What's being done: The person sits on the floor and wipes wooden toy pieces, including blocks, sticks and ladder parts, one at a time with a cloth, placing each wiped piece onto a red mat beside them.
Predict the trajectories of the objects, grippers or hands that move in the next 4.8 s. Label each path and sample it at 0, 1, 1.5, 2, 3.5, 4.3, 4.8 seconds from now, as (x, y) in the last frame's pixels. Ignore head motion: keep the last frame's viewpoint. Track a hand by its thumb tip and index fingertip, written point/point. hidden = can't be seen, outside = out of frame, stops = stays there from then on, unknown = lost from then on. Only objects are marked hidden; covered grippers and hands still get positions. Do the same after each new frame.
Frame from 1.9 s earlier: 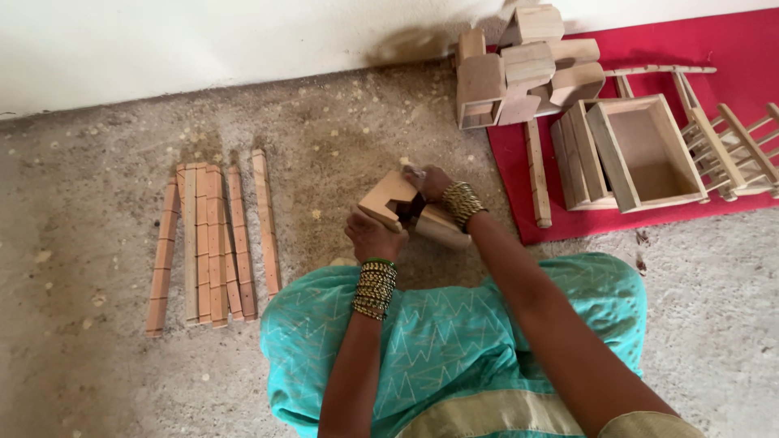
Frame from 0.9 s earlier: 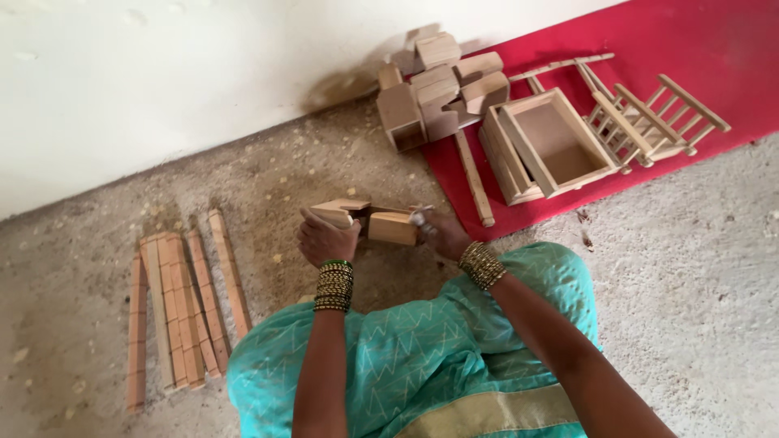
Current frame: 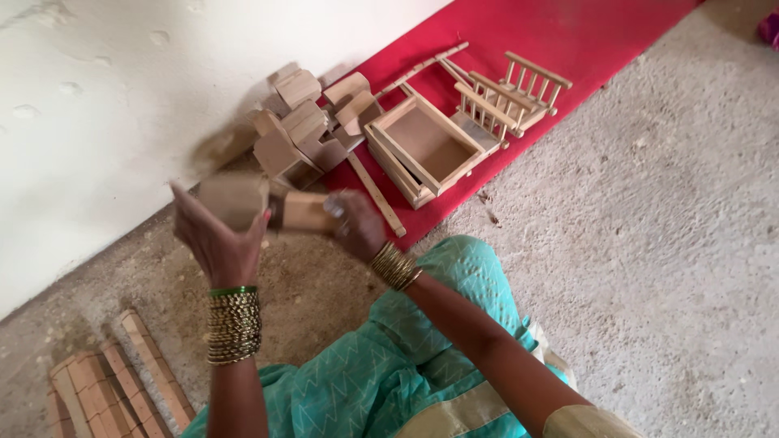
wooden toy truck body: (270, 207) (426, 54) (414, 58) (398, 63) stops
white wiping cloth: (333, 207) (462, 51) hidden hidden (258, 244) hidden hidden
grooved wooden stick: (156, 365) (156, 365) (156, 365) (164, 366) hidden (299, 284) hidden
left hand: (270, 211)/(167, 181) (204, 341)/(151, 341) (233, 322)/(180, 324) (178, 364)/(180, 374) (262, 259)/(210, 229) (295, 184)/(254, 172) (320, 179)/(293, 171)
right hand: (315, 227)/(331, 193) (445, 75)/(468, 51) unknown

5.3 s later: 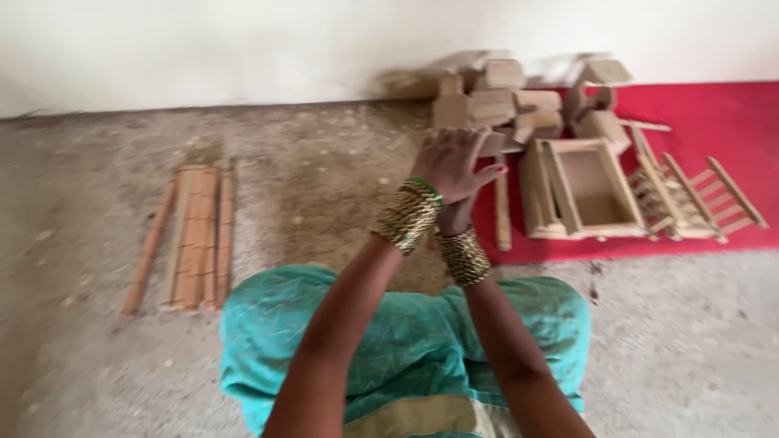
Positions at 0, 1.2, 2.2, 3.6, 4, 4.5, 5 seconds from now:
white wiping cloth: hidden hidden (485, 178) hidden (649, 184) (553, 189) (504, 218)
grooved wooden stick: hidden (363, 182) (449, 202) (589, 144) (601, 163) (596, 168) (596, 168)
grooved wooden stick: (502, 204) (502, 191) (496, 234) (604, 142) (616, 156) (612, 167) (612, 167)
grooved wooden stick: (224, 237) (224, 237) (224, 237) (224, 237) (227, 243) (245, 233) (278, 179)
left hand: (505, 169)/(489, 126) (367, 170)/(359, 167) (455, 214)/(453, 200) (312, 199)/(287, 189) (249, 216)/(226, 223) (252, 223)/(234, 229) (284, 195)/(273, 191)
right hand: (490, 159)/(464, 124) (492, 218)/(514, 221) (476, 183)/(497, 170) (594, 192)/(627, 178) (631, 180)/(647, 194) (562, 184)/(555, 186) (496, 203)/(501, 185)

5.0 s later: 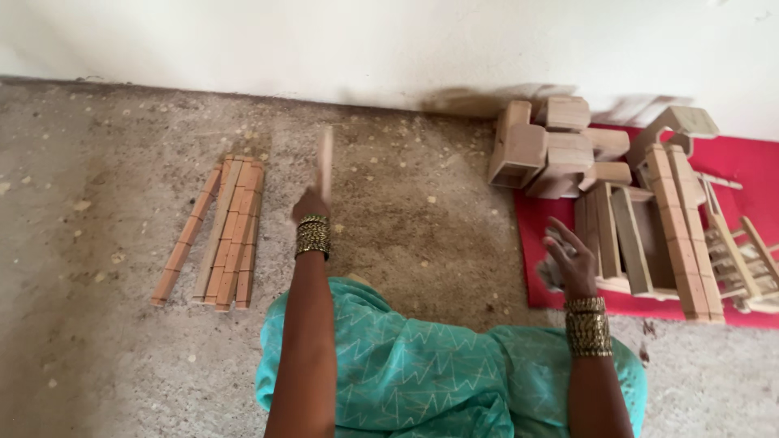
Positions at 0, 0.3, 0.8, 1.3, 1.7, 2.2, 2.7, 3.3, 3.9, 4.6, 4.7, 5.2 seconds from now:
white wiping cloth: (554, 258) (530, 233) (502, 208) (443, 259) (411, 243) (463, 256) (512, 267) (675, 324) (696, 325) (586, 257) (548, 256) (538, 245)
grooved wooden stick: (324, 183) (431, 199) (490, 248) (452, 240) (416, 236) (415, 241) (404, 231) (661, 218) (655, 211) (657, 224) stops
grooved wooden stick: (236, 235) (236, 235) (236, 235) (236, 235) (236, 235) (236, 235) (236, 235) (236, 235) (236, 235) (254, 245) (258, 245) (370, 165)
left hand: (324, 197)/(313, 191) (435, 214)/(424, 198) (464, 264)/(465, 243) (448, 214)/(446, 188) (408, 210)/(411, 229) (405, 210)/(397, 207) (308, 180)/(320, 179) (342, 187)/(328, 172) (317, 192)/(288, 179) (262, 212)/(241, 210) (269, 215)/(248, 211) (376, 183)/(366, 170)
right hand: (549, 241)/(555, 222) (522, 239)/(537, 213) (474, 209)/(493, 186) (422, 250)/(440, 229) (395, 244)/(411, 218) (410, 264)/(418, 245) (453, 265)/(459, 255) (646, 271)/(659, 265) (658, 269)/(674, 264) (578, 237)/(579, 240) (551, 241)/(552, 242) (539, 239)/(555, 213)

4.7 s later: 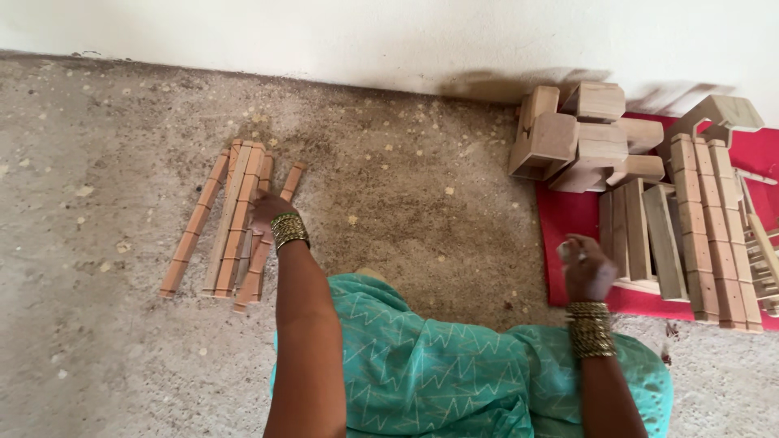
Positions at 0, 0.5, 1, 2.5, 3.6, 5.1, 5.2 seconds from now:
white wiping cloth: (568, 252) (560, 242) (509, 212) (447, 270) (646, 277) (567, 257) (568, 257)
grooved wooden stick: (268, 236) (390, 156) (510, 235) (397, 226) (677, 205) (683, 222) (683, 222)
left hand: (277, 202)/(256, 198) (391, 172)/(381, 158) (477, 244)/(484, 220) (326, 167)/(333, 177) (330, 162)/(318, 143) (279, 200)/(261, 204) (280, 199)/(261, 203)
right hand: (573, 236)/(574, 238) (562, 236)/(579, 207) (479, 201)/(496, 183) (433, 266)/(446, 253) (678, 270)/(686, 271) (574, 242)/(577, 244) (574, 242)/(578, 244)

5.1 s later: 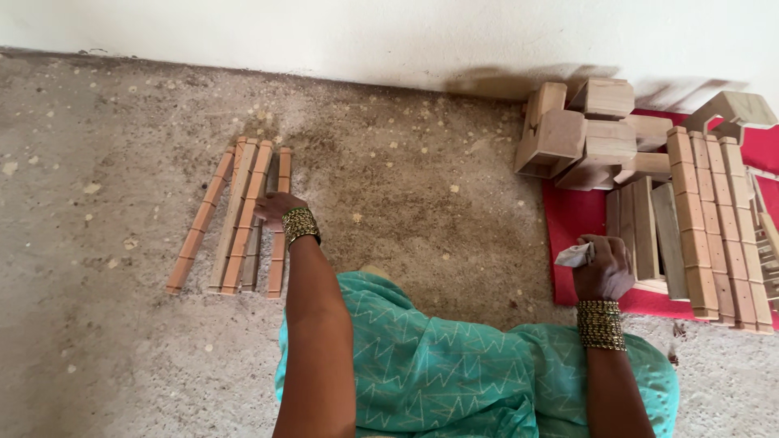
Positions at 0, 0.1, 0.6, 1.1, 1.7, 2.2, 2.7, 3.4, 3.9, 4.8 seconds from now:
white wiping cloth: (573, 255) (575, 256) (559, 257) (509, 175) (447, 250) (493, 262) (708, 266) (700, 267) outside (553, 249)
grooved wooden stick: (280, 223) (281, 222) (354, 145) (501, 232) (450, 215) (418, 215) (763, 200) (750, 210) (748, 224) (748, 224)
pale grooved wooden stick: (232, 217) (232, 217) (232, 217) (232, 217) (232, 217) (232, 217) (232, 217) (232, 217) (232, 217) (273, 189)
left hand: (284, 197)/(266, 201) (285, 196)/(266, 200) (354, 171)/(342, 164) (480, 239)/(470, 222) (426, 192)/(434, 173) (328, 159)/(334, 154) (346, 164)/(336, 150) (337, 166)/(326, 154) (249, 212)/(195, 208) (301, 201)/(256, 199)
right hand: (580, 240)/(584, 242) (581, 241)/(584, 243) (586, 232)/(558, 227) (512, 168)/(523, 138) (429, 237)/(441, 237) (480, 256)/(481, 246) (715, 273)/(734, 272) (685, 268)/(725, 268) (774, 286)/outside (555, 249)/(558, 246)

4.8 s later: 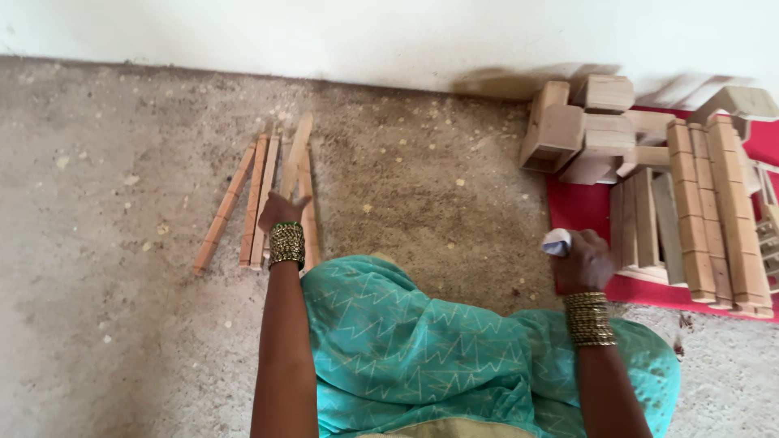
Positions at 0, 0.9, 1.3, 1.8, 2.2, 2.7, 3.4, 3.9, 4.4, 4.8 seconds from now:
white wiping cloth: (557, 242) (512, 197) (451, 231) (468, 223) (453, 260) (696, 321) (749, 315) outside outside (541, 220)
pale grooved wooden stick: (290, 176) (505, 236) (449, 212) (453, 201) (395, 219) (672, 174) (720, 181) (717, 190) (714, 204) (714, 204)
grooved wooden stick: (308, 217) (308, 217) (308, 217) (308, 217) (308, 217) (308, 217) (308, 217) (308, 217) (335, 194) (432, 160)
left hand: (316, 195)/(275, 192) (479, 238)/(477, 218) (442, 178)/(447, 161) (455, 194)/(467, 177) (328, 165)/(334, 170) (356, 159)/(346, 143) (361, 166)/(347, 151) (333, 191)/(301, 188) (343, 208)/(327, 214) (427, 187)/(418, 175)
right hand: (559, 242)/(562, 239) (479, 184)/(489, 178) (436, 219)/(440, 208) (451, 221)/(444, 212) (432, 261)/(441, 256) (645, 262)/(665, 263) (702, 253)/(721, 249) (733, 253)/(749, 274) outside (579, 209)/(597, 189)

